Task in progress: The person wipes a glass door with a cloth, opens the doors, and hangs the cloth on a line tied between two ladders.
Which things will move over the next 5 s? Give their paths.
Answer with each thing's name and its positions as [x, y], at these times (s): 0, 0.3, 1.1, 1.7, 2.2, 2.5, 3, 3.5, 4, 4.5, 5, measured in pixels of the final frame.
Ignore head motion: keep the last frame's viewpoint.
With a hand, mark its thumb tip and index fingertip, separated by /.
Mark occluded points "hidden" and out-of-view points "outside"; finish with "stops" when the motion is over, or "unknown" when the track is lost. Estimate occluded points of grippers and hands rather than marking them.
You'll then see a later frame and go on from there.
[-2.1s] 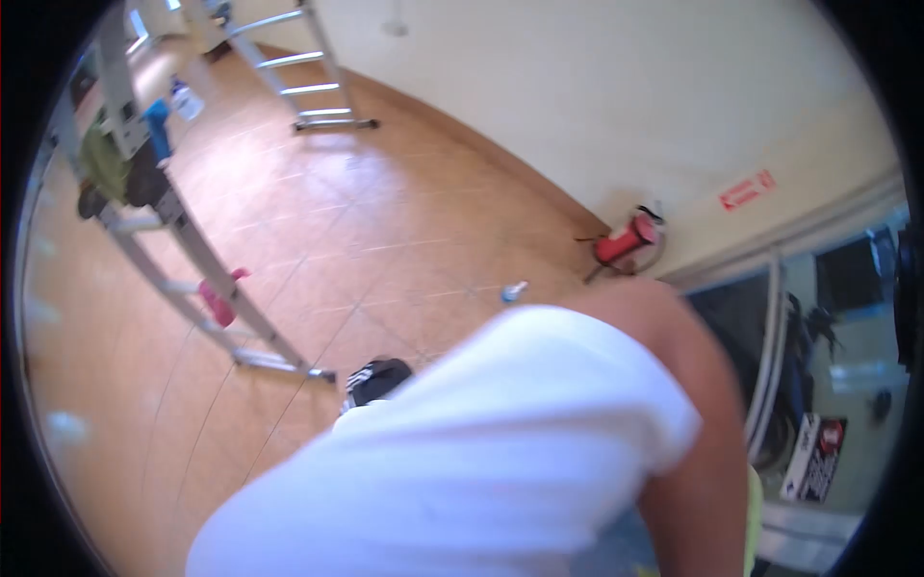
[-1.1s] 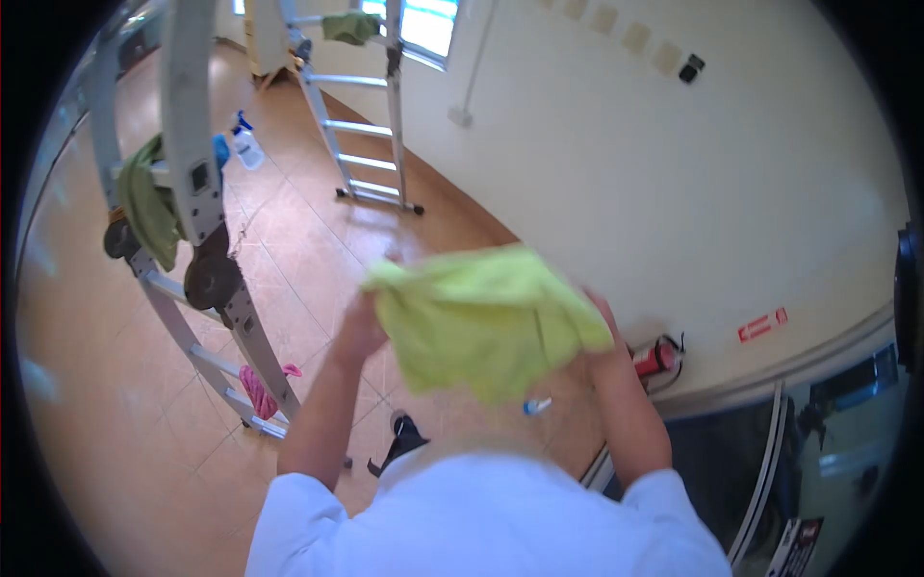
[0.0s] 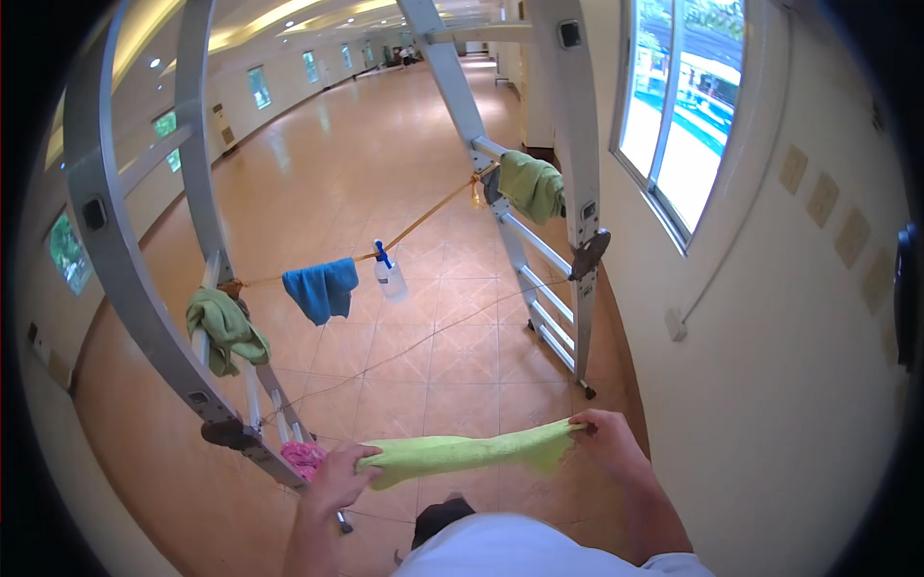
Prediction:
lime green cloth: [469, 453] [455, 417] [490, 375] [429, 314] [451, 348] [451, 348] [451, 348] hidden hidden hidden hidden
left hand: [382, 469]/[373, 449] [330, 406]/[331, 411] [452, 371]/[438, 364] [416, 359]/[415, 356] [456, 460]/[454, 462] outside [573, 572]/[568, 573] outside outside outside unknown
right hand: [580, 430]/[577, 415] [561, 341]/[560, 345] [487, 318]/[474, 308] [486, 313]/[480, 313] [506, 370]/[500, 369] [571, 425]/[575, 424] [478, 417]/[480, 415] [463, 498]/[460, 492] [375, 573]/[381, 570] outside unknown

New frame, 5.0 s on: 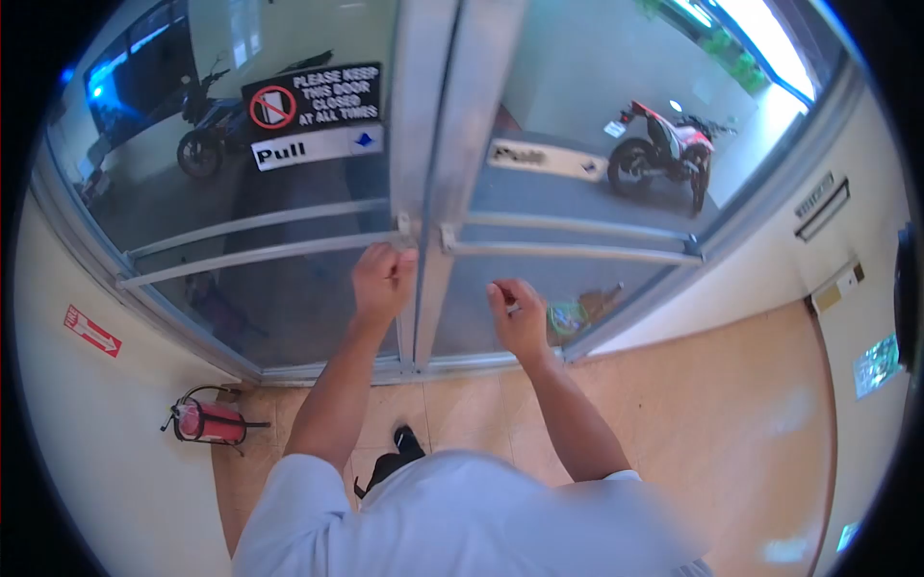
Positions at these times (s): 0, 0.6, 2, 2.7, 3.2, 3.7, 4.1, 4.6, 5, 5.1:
glass door with black keep-closed sign: [253, 238] [273, 248] [258, 280] [225, 343] [232, 397] [245, 394] [237, 391] [263, 406] [242, 388] [236, 383]
glass door with only a pull/push label: [585, 245] [592, 230] [594, 251] [649, 314] [661, 378] [641, 391] [677, 415] [712, 423] [717, 431] [714, 431]
left hand: [411, 250]/[398, 266] [403, 209]/[388, 221] [389, 275]/[379, 278] [310, 426]/[286, 426] [298, 477]/[281, 448] [308, 474]/[294, 458] [296, 469]/[284, 440] [301, 454]/[287, 434] [272, 423]/[262, 415] [270, 417]/[266, 404]
right hand: [497, 285]/[500, 282] [431, 218]/[437, 222] [468, 292]/[485, 291] [582, 442]/[602, 416] [633, 490]/[655, 456] [606, 506]/[644, 485] [661, 541]/[684, 534] [735, 525]/[741, 522] stops

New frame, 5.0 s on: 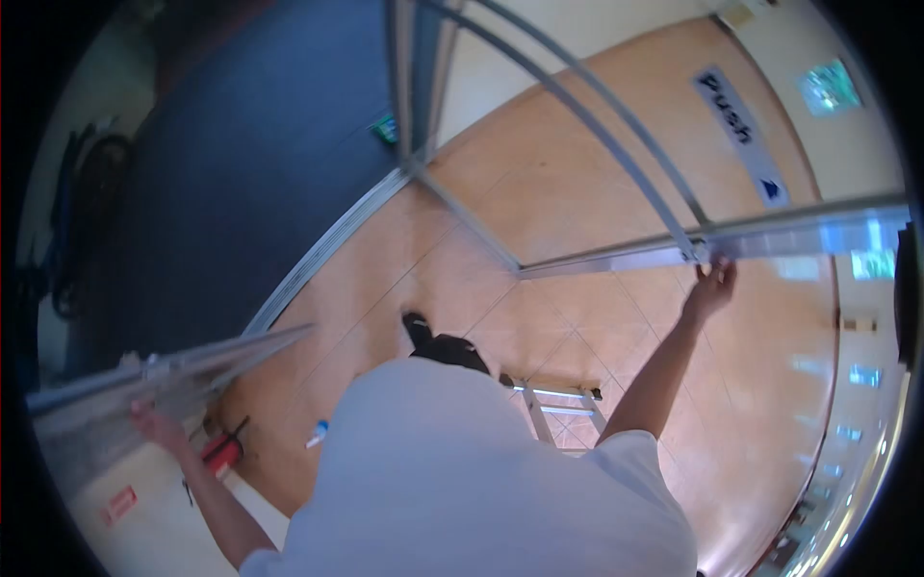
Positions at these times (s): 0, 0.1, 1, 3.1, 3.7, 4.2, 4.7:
spray bottle with blue liquid and red nozzle: [318, 433] [318, 433] hidden hidden outside hidden hidden
glass door with black keep-closed sign: [137, 397] [131, 398] hidden [174, 547] outside [136, 553] hidden
glass door with only a pull/push label: [614, 137] [610, 139] [531, 88] stops
left hand: [140, 404]/[131, 402] [141, 400]/[129, 392] [119, 326]/[122, 325] unknown
right hand: [721, 255]/[727, 251] [716, 263]/[724, 258] [49, 285]/[53, 267] unknown

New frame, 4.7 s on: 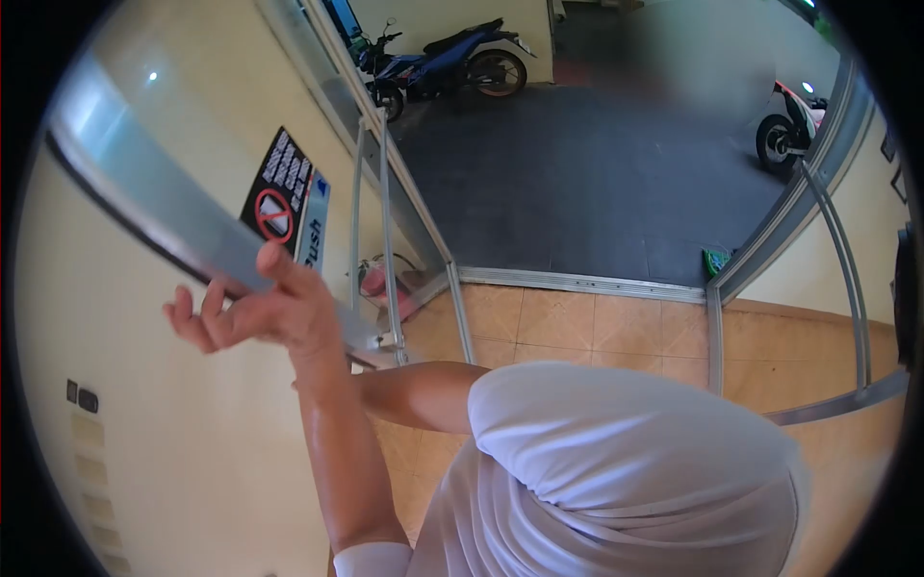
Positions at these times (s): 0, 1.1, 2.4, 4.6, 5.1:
glass door with black keep-closed sign: [339, 216] [350, 215] [319, 236] hidden [316, 262]
left hand: [263, 246]/[211, 295] [164, 280]/[140, 324] [149, 318]/[130, 354] [636, 242]/[630, 245] [699, 194]/[694, 195]
right hand: [278, 378]/[295, 357] [674, 345]/[676, 350] [688, 356]/[686, 366] [735, 360]/[725, 370] [679, 338]/[667, 336]

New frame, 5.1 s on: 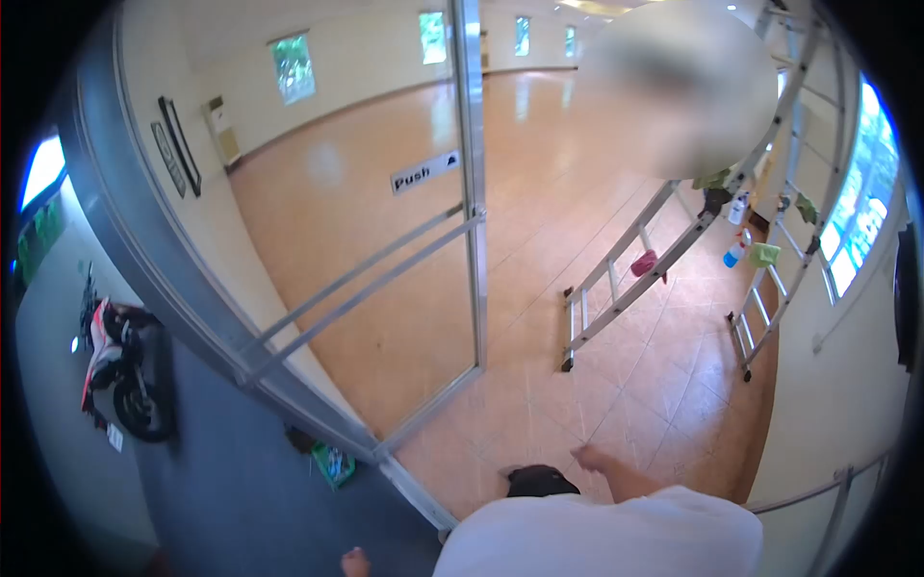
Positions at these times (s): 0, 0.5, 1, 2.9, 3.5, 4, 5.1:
olive green cloth: [710, 180] [710, 180] [710, 180] hidden [678, 504] [540, 566] [444, 569]
left hand: [355, 543]/[358, 547] [431, 509]/[429, 502] [551, 491]/[546, 489] unknown
right hand: [570, 448]/[577, 458] [618, 512]/[616, 519] [682, 487]/[681, 490] unknown

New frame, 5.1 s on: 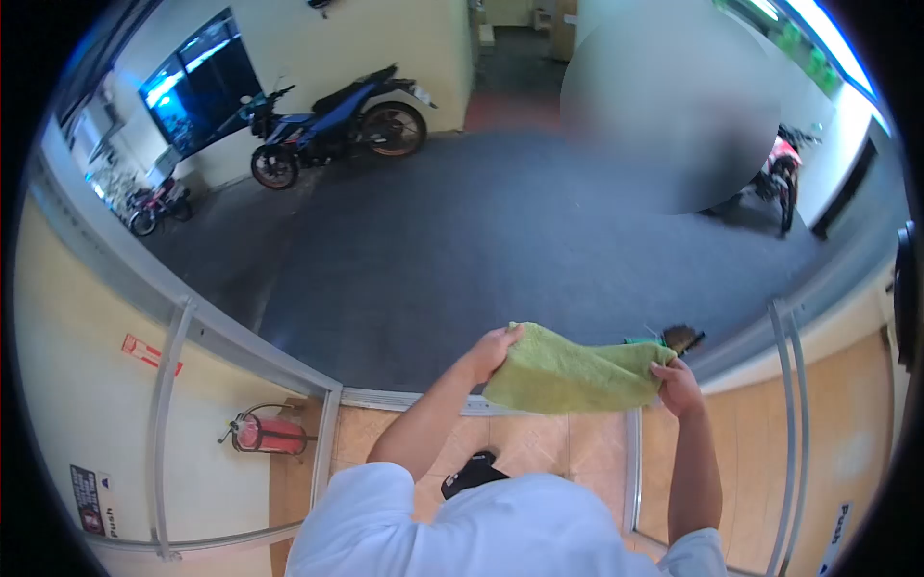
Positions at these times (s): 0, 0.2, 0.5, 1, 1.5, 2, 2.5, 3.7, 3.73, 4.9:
olive green cloth: [577, 372] [564, 318] [503, 295] [531, 203] [582, 187] [481, 474] outside hidden hidden hidden
left hand: [523, 325]/[537, 333] [447, 317]/[462, 308] [420, 296]/[426, 296] [430, 215]/[437, 199] [417, 243]/[417, 236] [433, 510]/[420, 512] outside unknown
right hand: [657, 356]/[649, 344] [643, 329]/[638, 309] [574, 278]/[563, 266] [616, 185]/[623, 179] [575, 122]/[579, 119] [428, 402]/[416, 409] outside outside outside outside

